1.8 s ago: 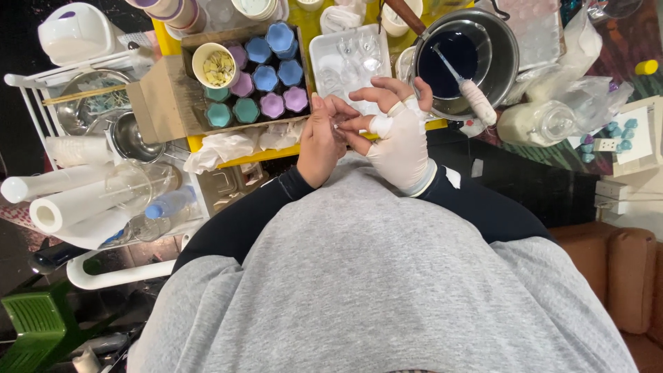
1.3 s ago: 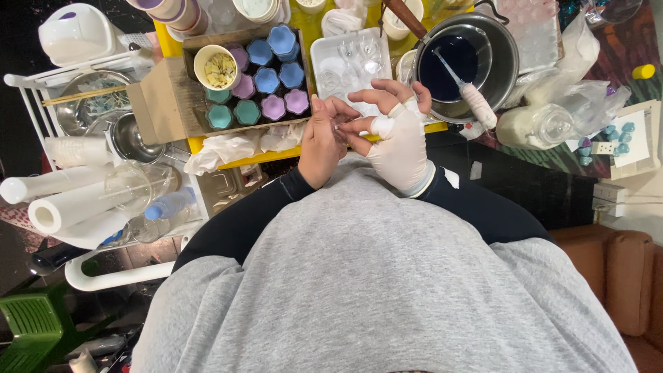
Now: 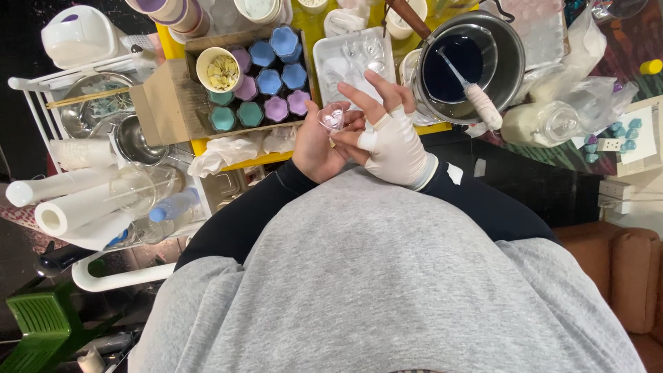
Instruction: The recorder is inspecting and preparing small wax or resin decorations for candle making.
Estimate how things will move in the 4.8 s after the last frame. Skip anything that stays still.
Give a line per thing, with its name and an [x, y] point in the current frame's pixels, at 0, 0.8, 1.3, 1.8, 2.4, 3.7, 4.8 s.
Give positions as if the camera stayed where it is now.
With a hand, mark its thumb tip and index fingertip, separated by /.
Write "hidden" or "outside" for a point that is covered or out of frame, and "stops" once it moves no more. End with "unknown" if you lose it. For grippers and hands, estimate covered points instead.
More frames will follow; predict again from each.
clear plastic tealight cup: [333, 118] [243, 134] [254, 140] [285, 141] [333, 147] [331, 145] [327, 143]
small wick with metal tab: hidden hidden hidden [333, 123] [347, 133] [337, 130] [336, 128]
left hand: [306, 98]/[349, 105] [218, 104]/[246, 117] [236, 110]/[260, 124] [279, 108]/[295, 126] [339, 128]/[343, 143] [331, 129]/[339, 139] [286, 108]/[340, 129]
right hand: [339, 146]/[338, 139] [348, 134]/[343, 130] [344, 132]/[343, 130] [340, 123]/[342, 115] [359, 140]/[354, 138] [346, 134]/[341, 130] [352, 143]/[357, 135]

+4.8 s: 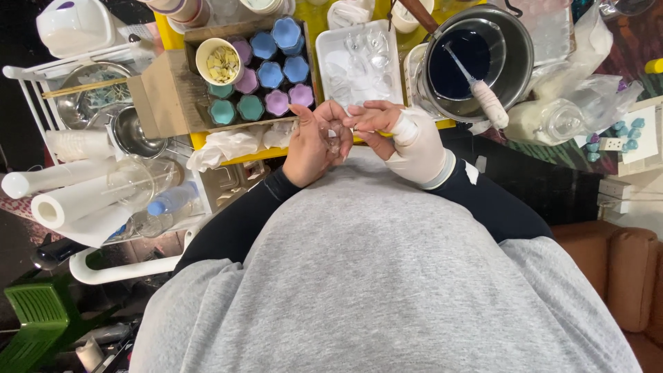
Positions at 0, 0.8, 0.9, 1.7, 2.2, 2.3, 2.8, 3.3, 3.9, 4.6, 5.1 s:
clear plastic tealight cup: [333, 138] [337, 137] [338, 137] [336, 137] [335, 136] [335, 136] [337, 135] [335, 134] [332, 140] [342, 131] [359, 134]
small wick with metal tab: [343, 123] [342, 134] [343, 134] [335, 132] [334, 132] [334, 132] [334, 132] [334, 133] [329, 140] [343, 132] [358, 133]
left hand: [292, 102]/[346, 124] [297, 115]/[348, 117] [298, 116]/[347, 116] [300, 118]/[347, 120] [302, 121]/[349, 120] [304, 122]/[349, 120] [307, 122]/[350, 119] [309, 122]/[349, 124] [303, 121]/[344, 127] [307, 99]/[356, 123] [325, 93]/[370, 124]
right hand: [359, 138]/[364, 130] [349, 140]/[359, 134] [349, 141]/[357, 133] [342, 141]/[348, 138] [346, 144]/[341, 133] [347, 143]/[340, 133] [350, 142]/[339, 132] [342, 141]/[343, 137] [337, 145]/[342, 143] [346, 146]/[353, 132] [363, 141]/[369, 133]

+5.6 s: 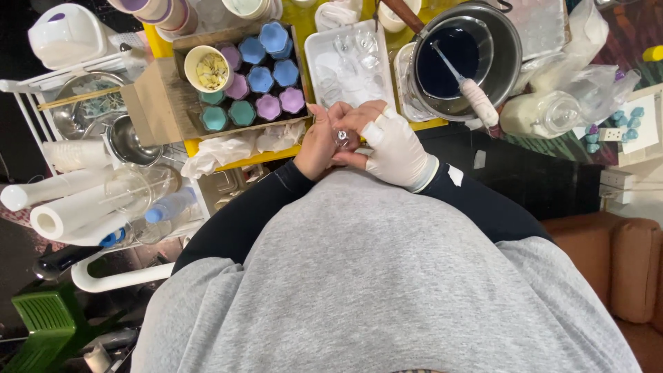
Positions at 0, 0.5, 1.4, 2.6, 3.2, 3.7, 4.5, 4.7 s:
clear plastic tealight cup: [345, 139] [334, 70] [334, 59] hidden [314, 52] stops
clear plastic tealight cup: hidden hidden hidden [339, 73] [263, 133] [251, 170] [252, 159] [251, 157]
left hand: [310, 100]/[353, 121] [256, 113]/[305, 119] [252, 114]/[298, 122] [280, 110]/[302, 121] [245, 121]/[276, 111] [231, 146]/[254, 153] [235, 134]/[258, 146] [236, 132]/[258, 145]
right hand: [336, 164]/[339, 125] [324, 76]/[329, 52] [333, 86]/[333, 61] [339, 74]/[329, 62] [252, 153]/[249, 136] [237, 70]/[227, 60] [237, 71]/[232, 60] [241, 71]/[235, 61]

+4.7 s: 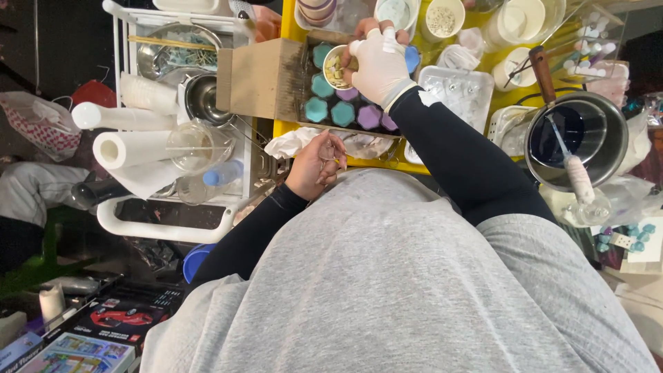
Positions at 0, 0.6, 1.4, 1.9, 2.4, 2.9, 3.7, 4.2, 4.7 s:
small yellow adhesive tab: hidden hidden hidden hidden hidden hidden hidden [348, 62] [362, 85]
left hand: [323, 130]/[339, 149] [323, 127]/[338, 148] [323, 123]/[340, 145] [324, 124]/[340, 145] [328, 123]/[341, 144] [329, 123]/[342, 145] [330, 111]/[345, 135] [333, 117]/[347, 140] [339, 123]/[350, 133]
right hand: [347, 77]/[348, 67] [345, 73]/[352, 65] [354, 64]/[354, 55] [349, 67]/[355, 61] [351, 74]/[354, 67] [351, 78]/[353, 67] [357, 57]/[354, 52] [353, 63]/[348, 55] [369, 95]/[364, 81]

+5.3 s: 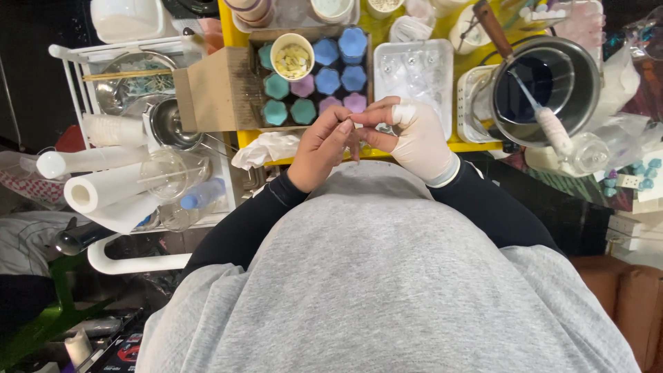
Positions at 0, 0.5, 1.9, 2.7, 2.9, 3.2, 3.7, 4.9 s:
clear plastic tealight cup: [342, 145] [372, 149] [375, 122] [374, 118] [375, 116] [375, 121] [377, 140] [375, 146]
small yellow adhesive tab: [352, 122] [386, 124] [385, 130] [381, 128] [382, 126] [401, 111] [425, 93] [426, 105]
left hand: [346, 124]/[355, 127] [380, 129]/[386, 129] [355, 92]/[392, 97] [353, 93]/[390, 99] [355, 90]/[391, 100] [359, 91]/[386, 106] [382, 101]/[415, 101] [384, 103]/[423, 114]
right hand: [364, 136]/[357, 118] [394, 137]/[386, 119] [395, 146]/[390, 133] [386, 143]/[381, 135] [387, 144]/[385, 137] [400, 128]/[407, 113] [437, 107]/[428, 94] [434, 112]/[429, 101]

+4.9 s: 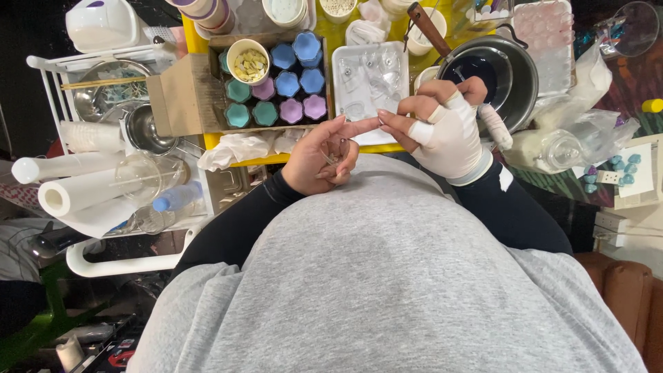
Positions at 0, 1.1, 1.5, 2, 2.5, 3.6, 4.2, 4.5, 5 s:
clear plastic tealight cup: [333, 155] [345, 154] [345, 155] [346, 156] [349, 159] [346, 153] [346, 156] [347, 156] [342, 146]
small yellow adhesive tab: [379, 116] [348, 150] [349, 150] [349, 150] [348, 153] [346, 146] [344, 153] [345, 153] [360, 144]
left hand: [339, 114]/[379, 124] [326, 106]/[370, 147] [329, 107]/[372, 149] [331, 105]/[371, 148] [332, 108]/[373, 148] [322, 108]/[366, 144] [329, 105]/[372, 149] [329, 105]/[373, 146] [316, 100]/[362, 141]
right hand: [387, 123]/[380, 112] [360, 153]/[359, 154] [372, 152]/[360, 151] [377, 151]/[365, 143] [357, 161]/[362, 155] [355, 155]/[358, 148] [358, 156]/[355, 153] [357, 155]/[360, 153] [365, 149]/[375, 141]

